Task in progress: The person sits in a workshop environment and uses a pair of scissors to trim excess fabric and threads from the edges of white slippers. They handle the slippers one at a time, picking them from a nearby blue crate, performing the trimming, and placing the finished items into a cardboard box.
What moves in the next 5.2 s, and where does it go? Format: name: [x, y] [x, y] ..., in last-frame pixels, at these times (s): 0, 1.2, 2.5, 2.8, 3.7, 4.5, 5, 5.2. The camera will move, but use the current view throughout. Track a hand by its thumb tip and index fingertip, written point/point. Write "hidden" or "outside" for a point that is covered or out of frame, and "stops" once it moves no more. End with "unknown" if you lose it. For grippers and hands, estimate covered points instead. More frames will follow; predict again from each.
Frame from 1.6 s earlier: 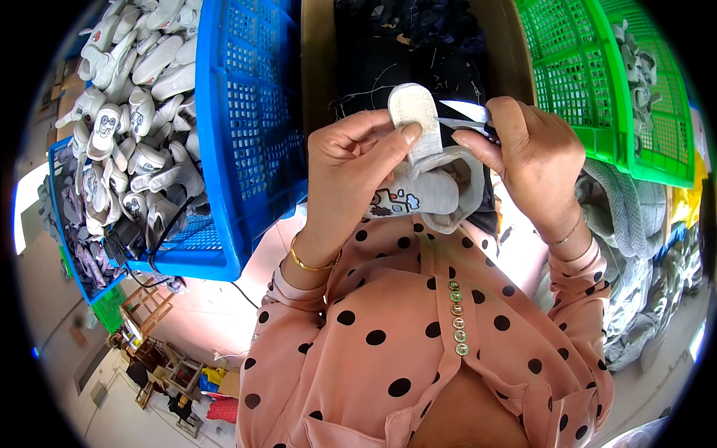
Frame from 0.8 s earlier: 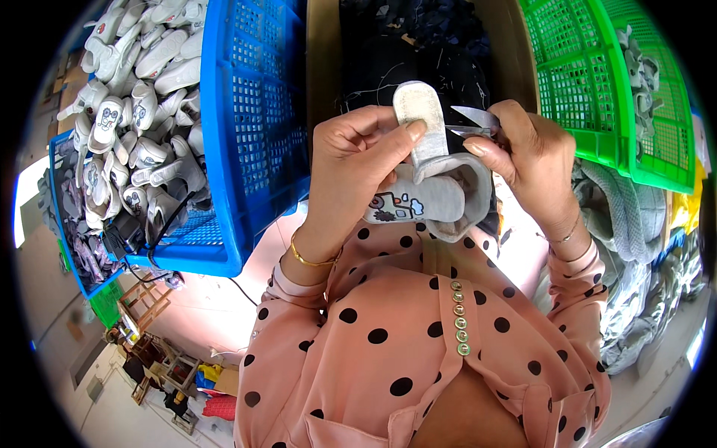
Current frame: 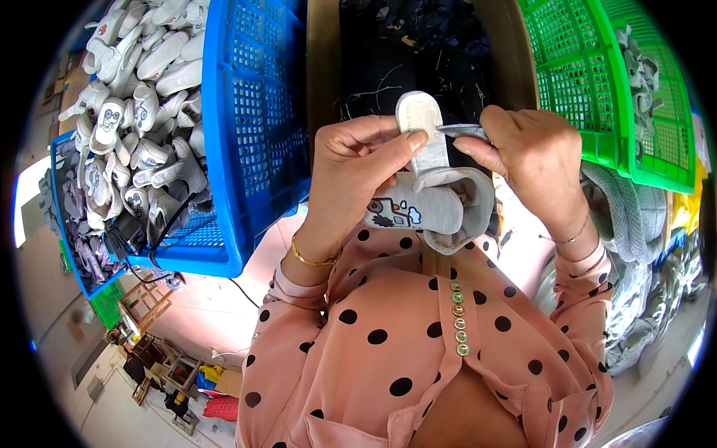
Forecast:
white child's slipper with strap: [431, 193] [440, 175] [423, 153] [429, 156] [428, 159] [422, 157] [426, 164] [426, 165]
small metal thread snips: [470, 131] hidden [469, 93] [470, 96] [473, 105] [474, 96] [469, 99] [469, 101]
left hand: [419, 138]/[422, 125] [446, 126]/[427, 99] [402, 91]/[409, 89] [410, 93]/[415, 90] [416, 108]/[421, 107] [402, 100]/[404, 98] [407, 103]/[411, 90] [407, 106]/[411, 92]
right hand: [463, 146]/[500, 135] [452, 74]/[450, 66] [449, 114]/[509, 113] [453, 114]/[516, 118] [454, 96]/[478, 67] [451, 118]/[507, 109] [450, 117]/[509, 116] [452, 117]/[504, 114]

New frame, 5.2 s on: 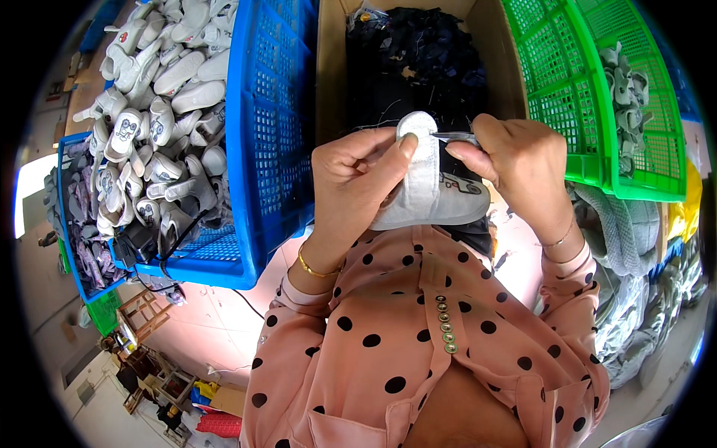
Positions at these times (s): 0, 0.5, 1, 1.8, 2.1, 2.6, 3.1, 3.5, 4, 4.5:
white child's slipper with strap: [426, 193] [423, 195] [440, 183] [442, 185] [432, 180] [423, 159] [417, 154] [416, 197] [423, 196] [418, 200]
small metal thread snips: [463, 138] [516, 79] [481, 111] [487, 107] [497, 94] [469, 109] [463, 156] [459, 173] [456, 171] [438, 198]
left hand: [411, 143]/[415, 131] [420, 147]/[421, 144] [425, 125]/[434, 124] [435, 155]/[435, 142] [424, 145]/[425, 135] [409, 118]/[413, 115] [401, 119]/[405, 119] [388, 183]/[389, 189] [413, 202]/[415, 189] [409, 196]/[407, 192]
right hand: [449, 152]/[493, 148] [480, 101]/[499, 85] [448, 130]/[456, 148] [453, 116]/[455, 128] [477, 103]/[480, 88] [440, 126]/[458, 117] [454, 159]/[459, 140] [447, 178]/[457, 159] [441, 182]/[456, 164] [437, 208]/[463, 198]

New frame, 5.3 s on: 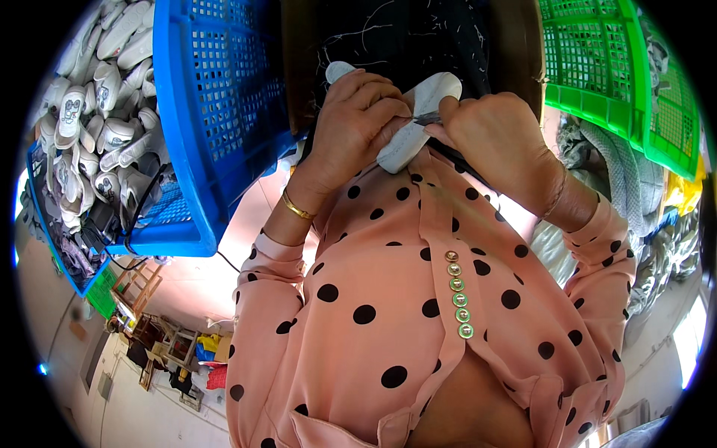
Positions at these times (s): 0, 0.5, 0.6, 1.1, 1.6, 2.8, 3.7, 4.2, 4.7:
white child's slipper with strap: [414, 121] [415, 122] [415, 122] [405, 122] [427, 103] [415, 134] [424, 134] [417, 135] [416, 133]
small metal thread snips: [431, 119] [431, 117] [431, 116] [450, 91] [492, 68] [474, 113] [476, 116] [447, 137] [446, 135]
left hand: [402, 122]/[404, 112] [404, 119]/[401, 112] [405, 119]/[401, 111] [327, 91]/[330, 91] [407, 147]/[400, 126] [386, 164]/[393, 151] [411, 156]/[404, 113] stops
right hand: [441, 131]/[467, 128] [441, 129]/[467, 127] [443, 128]/[466, 126] [439, 108]/[465, 90] [475, 79]/[467, 67] [457, 125]/[459, 95] [459, 135]/[476, 107] [441, 150]/[471, 141] [441, 149]/[469, 139]

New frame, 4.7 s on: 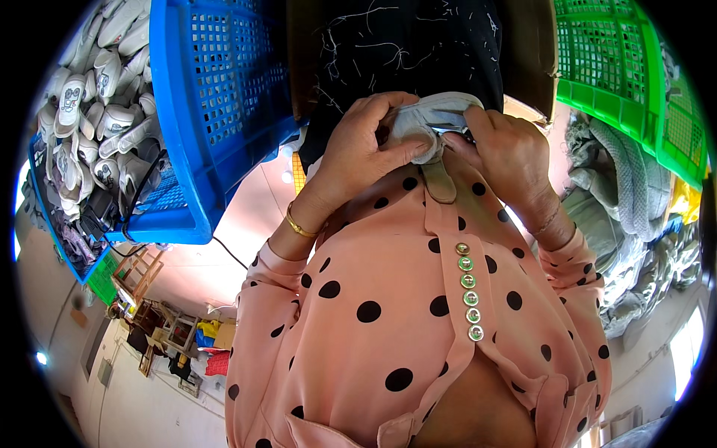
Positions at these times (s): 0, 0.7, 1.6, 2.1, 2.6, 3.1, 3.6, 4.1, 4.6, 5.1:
small metal thread snips: [455, 124] [452, 124] [450, 124] [461, 121] [447, 118] [445, 122] [439, 111] [462, 91] [463, 95] [450, 113]
left hand: [417, 148]/[407, 101] [417, 148]/[408, 101] [417, 132]/[425, 112] [413, 120]/[419, 110] [417, 112]/[416, 111] [418, 111]/[415, 111] [414, 105]/[414, 111] [390, 97]/[397, 94] [402, 131]/[413, 115] [403, 140]/[407, 127]
right hand: [449, 139]/[479, 130] [438, 133]/[455, 132] [440, 137]/[460, 133] [448, 134]/[476, 130] [443, 131]/[476, 130] [440, 130]/[472, 130] [435, 126]/[469, 122] [443, 105]/[469, 86] [450, 109]/[460, 81] [441, 130]/[470, 108]

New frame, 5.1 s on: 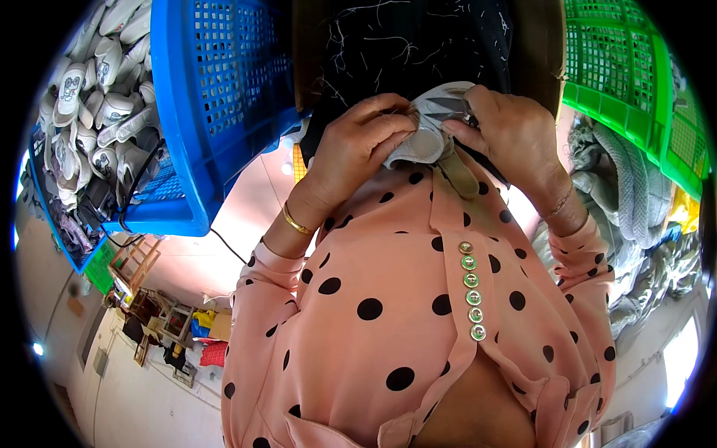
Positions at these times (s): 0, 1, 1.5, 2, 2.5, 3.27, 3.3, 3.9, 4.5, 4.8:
white child's slipper with strap: [426, 128] [422, 125] [423, 125] [429, 123] [429, 123] [424, 122] [423, 121] [415, 120] stops
small metal thread snips: [457, 111] [438, 110] [437, 110] [469, 109] [448, 114] [462, 93] [462, 92] [465, 88] [448, 145] [437, 118]
left hand: [408, 135]/[412, 123] [405, 133]/[397, 123] [407, 134]/[397, 121] [410, 127]/[416, 106] [414, 119]/[415, 110] [405, 110]/[409, 94] [407, 110]/[410, 93] [319, 62]/[312, 46] [391, 144]/[390, 125] [392, 135]/[391, 123]
right hand: [447, 127]/[478, 107] [436, 130]/[467, 112] [431, 121]/[460, 113] [460, 122]/[491, 114] [447, 130]/[480, 122] [450, 106]/[462, 71] [449, 105]/[462, 71] [455, 99]/[462, 71] [433, 151]/[430, 113] [426, 133]/[423, 104]

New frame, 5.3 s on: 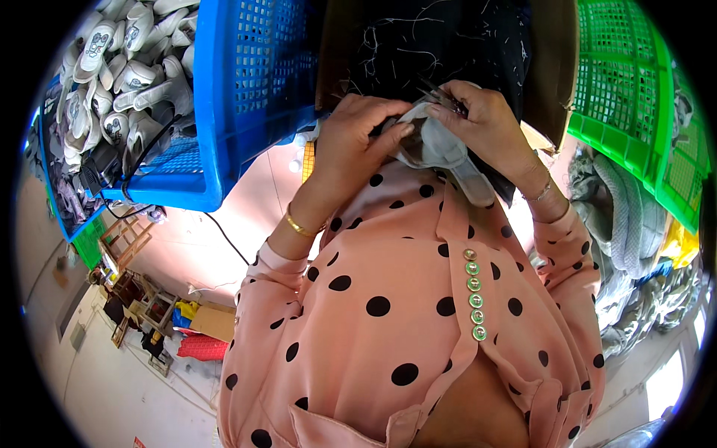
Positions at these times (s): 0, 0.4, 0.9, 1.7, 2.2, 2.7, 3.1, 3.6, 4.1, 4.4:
white child's slipper with strap: [430, 134] [429, 142] [433, 163] [431, 162] [430, 162] [432, 151] [430, 150] [426, 155] [423, 149] [425, 146]
small metal thread snips: [447, 101] [454, 117] [471, 146] [456, 143] [458, 140] [473, 90] [481, 75] [439, 131] [456, 132] [456, 128]
left hand: [404, 124]/[401, 103] [415, 136]/[419, 127] [429, 153]/[433, 145] unknown
right hand: [430, 112]/[441, 99] [441, 131]/[441, 116] [459, 165]/[484, 139] [456, 158]/[486, 149] [440, 146]/[451, 127] [465, 102]/[476, 92] [461, 103]/[466, 85] [439, 118]/[448, 103] [442, 141]/[465, 126] [444, 135]/[469, 127]

